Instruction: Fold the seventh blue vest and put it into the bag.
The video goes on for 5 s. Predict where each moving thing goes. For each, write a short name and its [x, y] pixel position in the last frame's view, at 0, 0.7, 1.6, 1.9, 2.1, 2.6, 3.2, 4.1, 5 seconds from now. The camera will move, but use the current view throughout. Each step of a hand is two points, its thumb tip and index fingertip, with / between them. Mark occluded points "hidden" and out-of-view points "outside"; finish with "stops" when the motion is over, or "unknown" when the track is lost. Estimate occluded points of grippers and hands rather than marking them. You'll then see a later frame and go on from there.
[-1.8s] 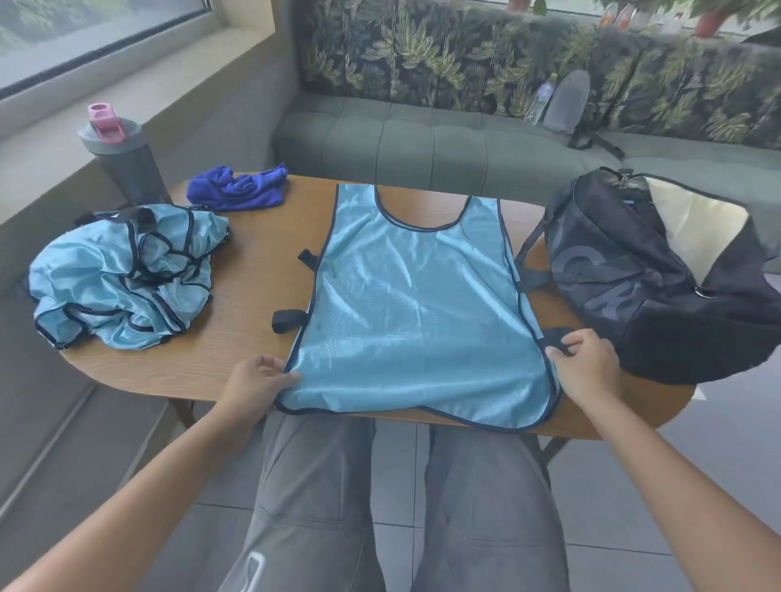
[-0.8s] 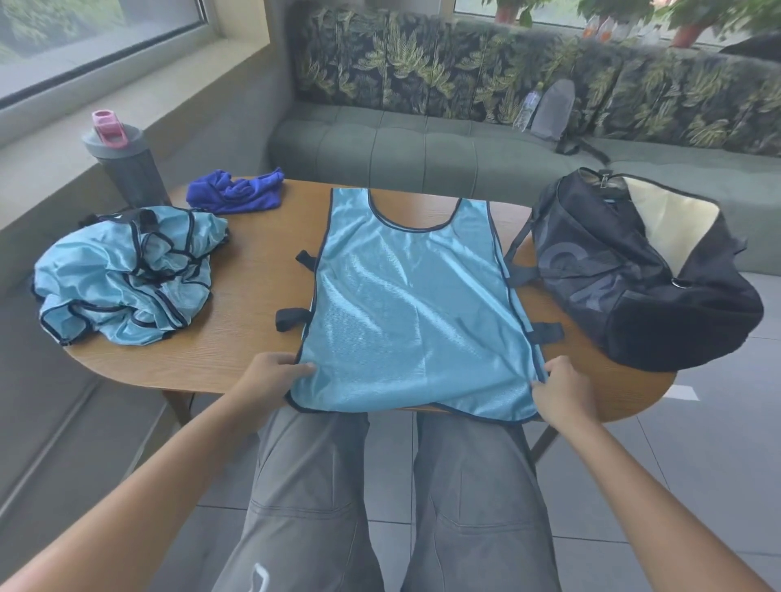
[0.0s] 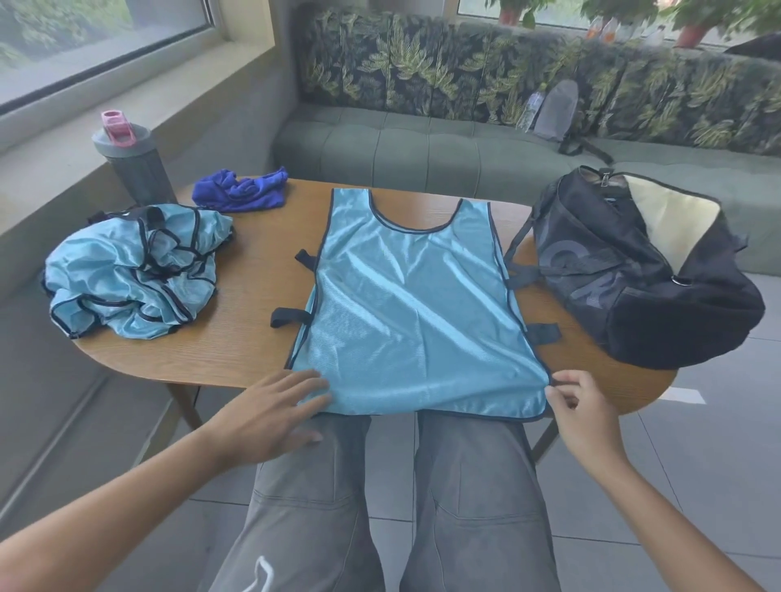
light blue vest with black trim: [417, 315] [406, 317] [409, 323] [407, 331] [403, 327] [401, 289] [402, 301] [397, 291] [400, 288]
left hand: [319, 430]/[322, 401] [247, 398]/[288, 377] [283, 309]/[278, 324] [269, 295]/[257, 314] [263, 275]/[248, 287] [298, 205]/[285, 214] [327, 222]/[314, 229] [334, 296]/[334, 274] [322, 212]/[318, 208]
right hand: [550, 389]/[554, 380] [542, 428]/[523, 401] [571, 339]/[565, 334] [602, 322]/[584, 322] [582, 303]/[577, 300] [529, 226]/[534, 227] [487, 238]/[494, 243] [470, 312]/[473, 290] [471, 225]/[472, 225]

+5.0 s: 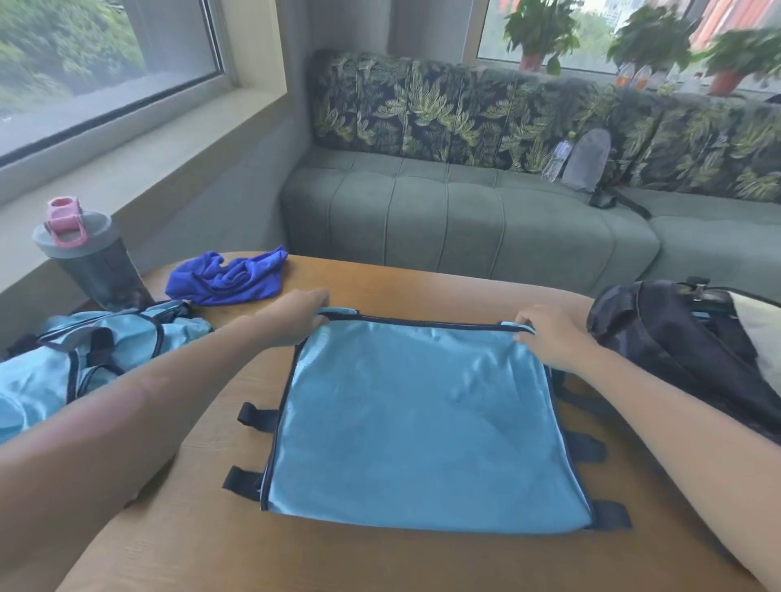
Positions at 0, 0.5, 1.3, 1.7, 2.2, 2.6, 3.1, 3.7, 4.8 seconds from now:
light blue vest with black trim: [423, 425] [436, 255] [400, 507] [414, 468] [427, 467] [421, 475] [410, 496] [409, 555] [405, 457]
left hand: [324, 317]/[319, 312] [270, 203]/[264, 198] [272, 484]/[290, 470] [279, 446]/[298, 433] [335, 574]/[342, 558] [304, 589]/[324, 532] outside outside [303, 386]/[297, 394]
right hand: [516, 336]/[518, 338] [611, 211]/[602, 214] outside/[537, 580] [552, 517]/[561, 486] [490, 369]/[508, 354] [469, 485]/[464, 462] outside/[500, 585] outside [482, 391]/[492, 371]

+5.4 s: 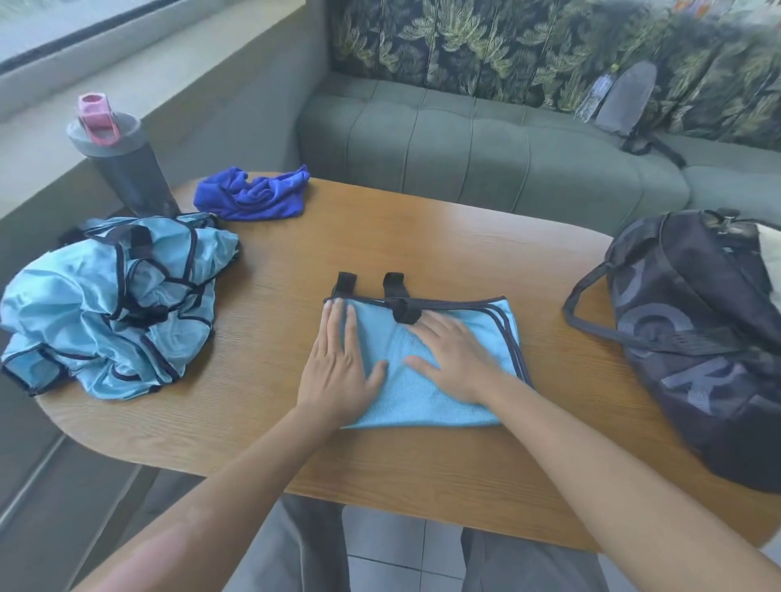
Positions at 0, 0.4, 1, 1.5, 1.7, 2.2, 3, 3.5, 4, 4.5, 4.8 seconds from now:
light blue vest with black trim: [421, 364] [427, 359] [424, 405] [432, 421] [432, 420] [437, 437] [450, 395] [454, 390] stops
left hand: [383, 358]/[347, 307] [393, 352]/[361, 296] [407, 382]/[413, 341] [359, 493]/[392, 425] [347, 507]/[395, 426] [339, 491]/[409, 453] [400, 340]/[384, 369] [414, 356]/[408, 355] [432, 385]/[436, 347] stops
right hand: [407, 355]/[406, 322] [441, 346]/[439, 308] [465, 425]/[505, 430] [511, 446]/[488, 411] [532, 500]/[486, 419] [515, 527]/[485, 448] [515, 386]/[511, 395] [501, 375]/[495, 384] [410, 442]/[434, 389] [453, 421]/[487, 363] [495, 392]/[498, 349]

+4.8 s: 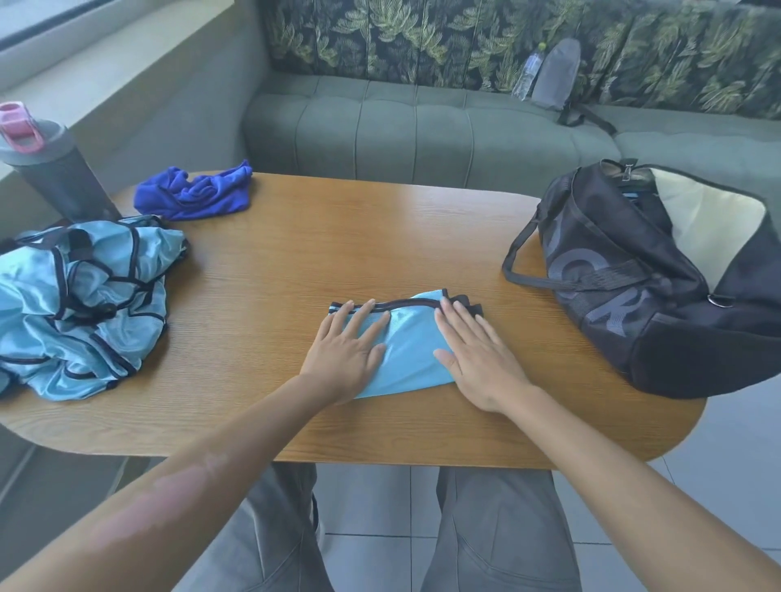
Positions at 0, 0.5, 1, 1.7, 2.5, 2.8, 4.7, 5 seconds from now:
light blue vest with black trim: [405, 344] [409, 356] [402, 363] [395, 396] [393, 355] [393, 351] [475, 335] [530, 334]
left hand: [381, 341]/[383, 312] [367, 364]/[367, 348] [363, 397]/[391, 365] [361, 452]/[388, 411] [353, 329]/[335, 368] [357, 329]/[342, 322] [437, 311]/[443, 323] [510, 325]/[503, 330]
right hand: [440, 345]/[441, 308] [489, 329]/[494, 303] [429, 400]/[426, 354] [437, 460]/[422, 403] [434, 323]/[437, 350] [431, 320]/[445, 323] [508, 302]/[496, 305] [563, 302]/[548, 313]

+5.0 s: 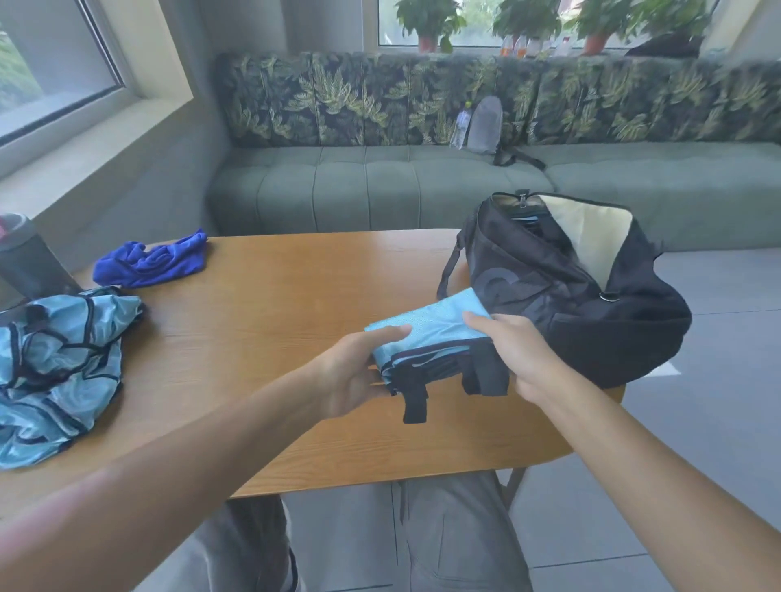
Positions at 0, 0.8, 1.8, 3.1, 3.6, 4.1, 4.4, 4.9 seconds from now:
light blue vest with black trim: [437, 343] [556, 250] [571, 232] [541, 307] [544, 308] [558, 303] [559, 311] [543, 321]
left hand: [412, 336]/[414, 343] [536, 250]/[495, 227] [556, 237]/[543, 244] [511, 311]/[523, 302] [523, 316]/[514, 313] [527, 297]/[520, 299] [544, 308]/[537, 291] [533, 327]/[510, 301]
right hand: [461, 312]/[455, 324] [648, 219]/[591, 236] [590, 226]/[592, 229] [555, 298]/[567, 290] [568, 302]/[584, 301] [605, 311]/[605, 317] [568, 294]/[564, 295] [571, 327]/[559, 304]

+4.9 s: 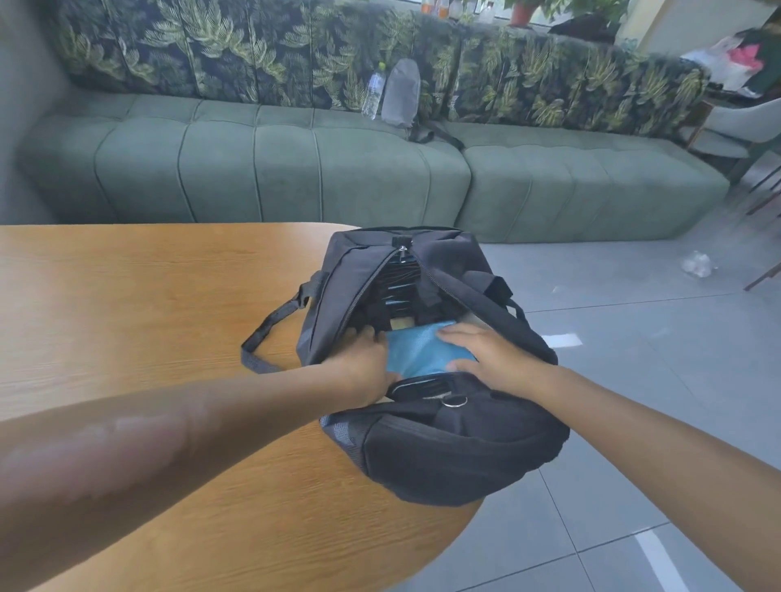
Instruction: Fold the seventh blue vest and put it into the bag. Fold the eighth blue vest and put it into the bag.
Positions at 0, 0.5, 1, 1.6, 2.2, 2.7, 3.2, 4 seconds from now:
left hand: [401, 371]/[379, 331] [413, 369]/[387, 337] [407, 375]/[402, 329] [416, 367]/[381, 366] [128, 475]/[154, 456] outside outside outside
right hand: [451, 366]/[441, 332] [449, 371]/[439, 326] [433, 368]/[436, 322] [456, 335]/[441, 330] [269, 447]/[256, 418] outside outside outside

